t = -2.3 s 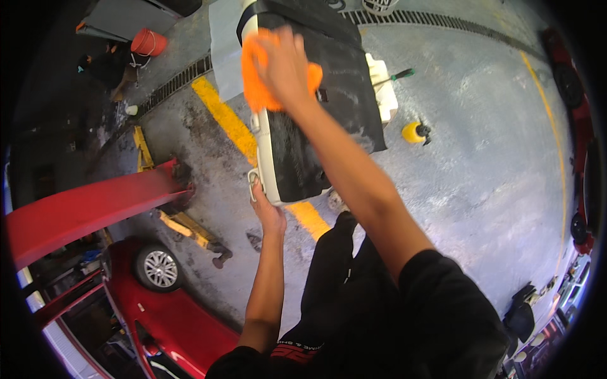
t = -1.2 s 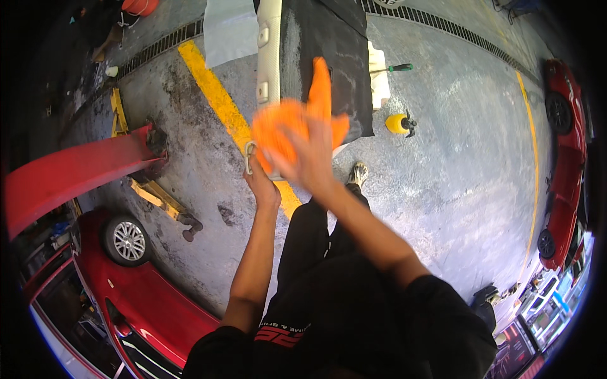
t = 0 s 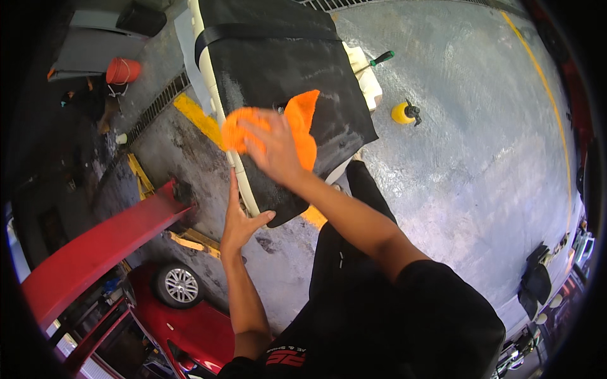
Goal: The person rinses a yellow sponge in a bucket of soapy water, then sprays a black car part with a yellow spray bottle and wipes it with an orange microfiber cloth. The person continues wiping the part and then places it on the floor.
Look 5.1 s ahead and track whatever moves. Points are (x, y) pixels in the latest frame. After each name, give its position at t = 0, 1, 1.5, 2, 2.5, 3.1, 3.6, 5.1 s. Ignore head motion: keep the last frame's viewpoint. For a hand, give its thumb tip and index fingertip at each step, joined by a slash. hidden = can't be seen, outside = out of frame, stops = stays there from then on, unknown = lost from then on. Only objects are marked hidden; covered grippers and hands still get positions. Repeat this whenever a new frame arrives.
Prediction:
orange microfiber cloth: (277, 131) (311, 129) (253, 84) (265, 111) (262, 111) outside outside (225, 2)
black and cream car seat back: (285, 95) (275, 85) (261, 54) (257, 62) (257, 63) (263, 46) (265, 47) (264, 39)
left hand: (277, 213)/(236, 168) (276, 194)/(227, 167) (195, 94)/(192, 87) (204, 72)/(202, 61) (218, 73)/(203, 57) (231, 67)/(216, 74) (234, 70)/(217, 78) (232, 65)/(201, 49)
right hand: (253, 141)/(249, 121) (301, 116)/(296, 114) (243, 110)/(242, 79) (251, 129)/(246, 105) (254, 130)/(248, 109) outside outside (199, 1)/outside

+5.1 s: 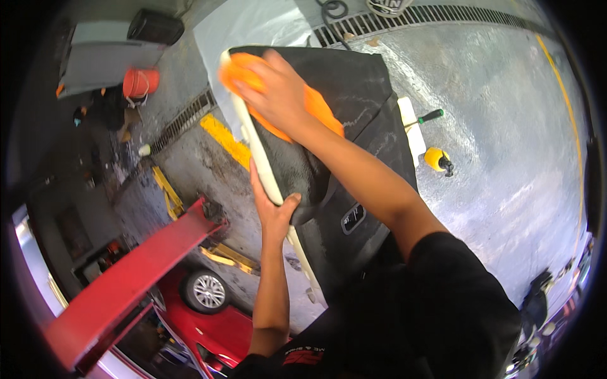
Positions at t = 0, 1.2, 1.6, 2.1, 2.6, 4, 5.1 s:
orange microfiber cloth: (277, 97) (350, 53) (326, 67) (354, 76) (379, 194) (361, 298) (366, 267)
black and cream car seat back: (332, 166) (309, 161) (319, 148) (332, 145) (336, 197) (359, 235) (365, 214)
left hand: (297, 196)/(253, 158) (234, 255)/(219, 239) (247, 237)/(232, 215) (277, 208)/(242, 183) (278, 197)/(245, 173) (326, 263)/(305, 238) (310, 263)/(306, 247)
right hand: (240, 94)/(249, 79) (328, 67)/(333, 56) (300, 69)/(303, 61) (324, 83)/(329, 73) (391, 182)/(379, 174) (347, 307)/(347, 300) (368, 269)/(371, 258)

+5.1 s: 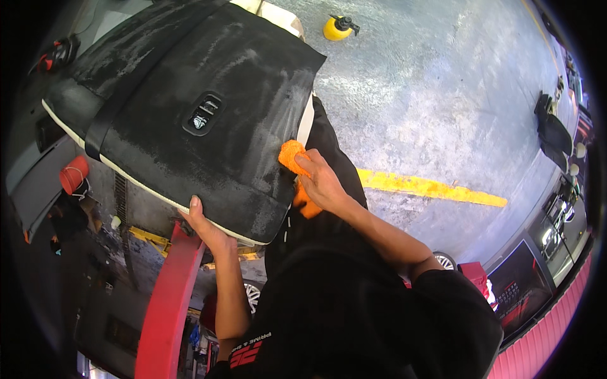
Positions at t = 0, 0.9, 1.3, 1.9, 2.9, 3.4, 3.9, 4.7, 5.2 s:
orange microfiber cloth: (297, 169) (311, 60) (283, 121) (267, 103) (237, 154) (226, 155) (179, 155) (220, 160) (215, 89)
black and cream car seat back: (194, 99) (200, 96) (189, 103) (182, 111) (162, 123) (158, 122) (150, 121) (174, 129) (159, 104)
left hand: (191, 199)/(192, 186) (208, 212)/(192, 209) (212, 204)/(194, 198) (206, 197)/(185, 196) (197, 199)/(182, 187) (193, 197)/(182, 183) (193, 197)/(179, 182) (186, 194)/(176, 177) (202, 188)/(179, 181)
right hand: (302, 170)/(294, 155) (317, 71)/(313, 64) (294, 136)/(278, 124) (273, 137)/(252, 124) (250, 188)/(239, 176) (227, 177)/(225, 166) (185, 180)/(179, 168) (235, 198)/(225, 192) (176, 88)/(176, 81)

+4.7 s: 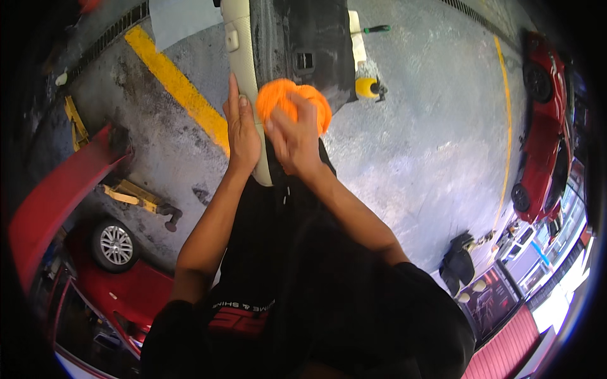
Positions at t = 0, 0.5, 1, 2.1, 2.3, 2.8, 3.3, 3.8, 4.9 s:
orange microfiber cloth: (292, 104) (319, 59) (310, 19) (298, 62) (323, 75) (330, 96) (341, 105) (341, 95) (355, 75)
black and cream car seat back: (289, 52) (294, 25) (297, 16) (288, 20) (296, 22) (298, 29) (307, 36) (305, 37) (257, 46)
left hand: (243, 100)/(232, 80) (267, 109)/(230, 85) (270, 58)/(223, 22) (248, 48)/(215, 28) (246, 46)/(218, 25) (253, 45)/(222, 23) (256, 50)/(224, 21) (252, 52)/(212, 25) (176, 78)/(146, 75)
right hand: (269, 139)/(272, 128) (301, 29)/(301, 25) (284, 9)/(280, 7) (279, 55)/(282, 52) (313, 55)/(312, 57) (306, 103)/(310, 92) (336, 91)/(337, 86) (346, 81)/(347, 79) (342, 62)/(346, 58)

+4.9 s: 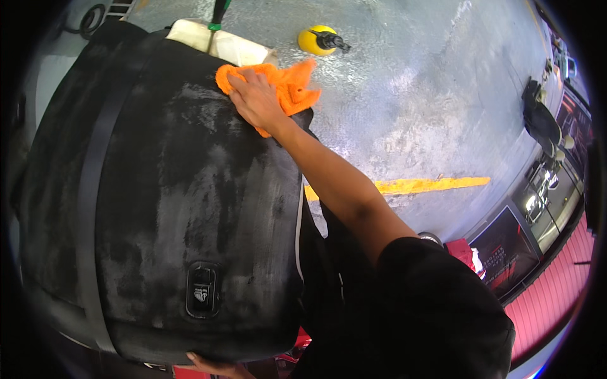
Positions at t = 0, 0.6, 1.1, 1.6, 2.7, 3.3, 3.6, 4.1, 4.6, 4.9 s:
orange microfiber cloth: (273, 90) (294, 152) (299, 180) (303, 148) (301, 150) (288, 148) (295, 253) (250, 199) (258, 162) (276, 142)
black and cream car seat back: (166, 194) (161, 198) (164, 201) (165, 212) (194, 219) (183, 217) (174, 241) (161, 262) (160, 256) (164, 255)
left hand: (185, 357)/(171, 349) (190, 357)/(176, 349) (189, 358)/(173, 347) (184, 352)/(165, 345) (182, 351)/(150, 340) (183, 356)/(156, 348) (186, 355)/(156, 345) (185, 350)/(156, 344) (187, 350)/(160, 347) (189, 349)/(164, 345)
right hand: (240, 99)/(239, 85) (283, 167)/(280, 151) (287, 177)/(283, 162) (301, 146)/(304, 141) (295, 134)/(297, 130) (290, 155)/(288, 148) (293, 263)/(290, 252) (238, 243)/(224, 231) (260, 193)/(250, 179) (269, 170)/(262, 159)

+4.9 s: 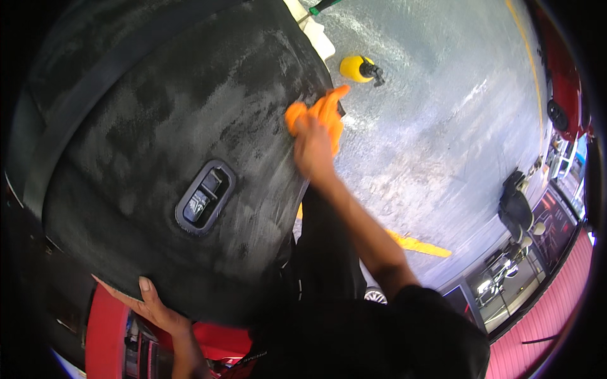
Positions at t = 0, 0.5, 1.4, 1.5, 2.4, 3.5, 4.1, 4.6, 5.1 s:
orange microfiber cloth: (318, 116) (329, 108) (322, 81) (343, 90) (322, 119) (308, 121) (269, 142) (196, 167) (157, 99)
black and cream car seat back: (171, 152) (175, 151) (187, 157) (190, 159) (187, 153) (183, 142) (170, 140) (147, 130) (137, 126)
left hand: (136, 281)/(100, 268) (138, 291)/(110, 284) (161, 308)/(134, 297) (163, 308)/(137, 299) (144, 299)/(116, 287) (149, 291)/(113, 281) (147, 286)/(110, 273) (146, 281)/(104, 263) (152, 267)/(110, 254)
right hand: (299, 137)/(297, 125) (322, 134)/(315, 125) (310, 83)/(308, 73) (320, 97)/(318, 86) (300, 145)/(296, 121) (292, 158)/(278, 127) (252, 181)/(241, 150) (176, 233)/(158, 213) (140, 150)/(106, 130)

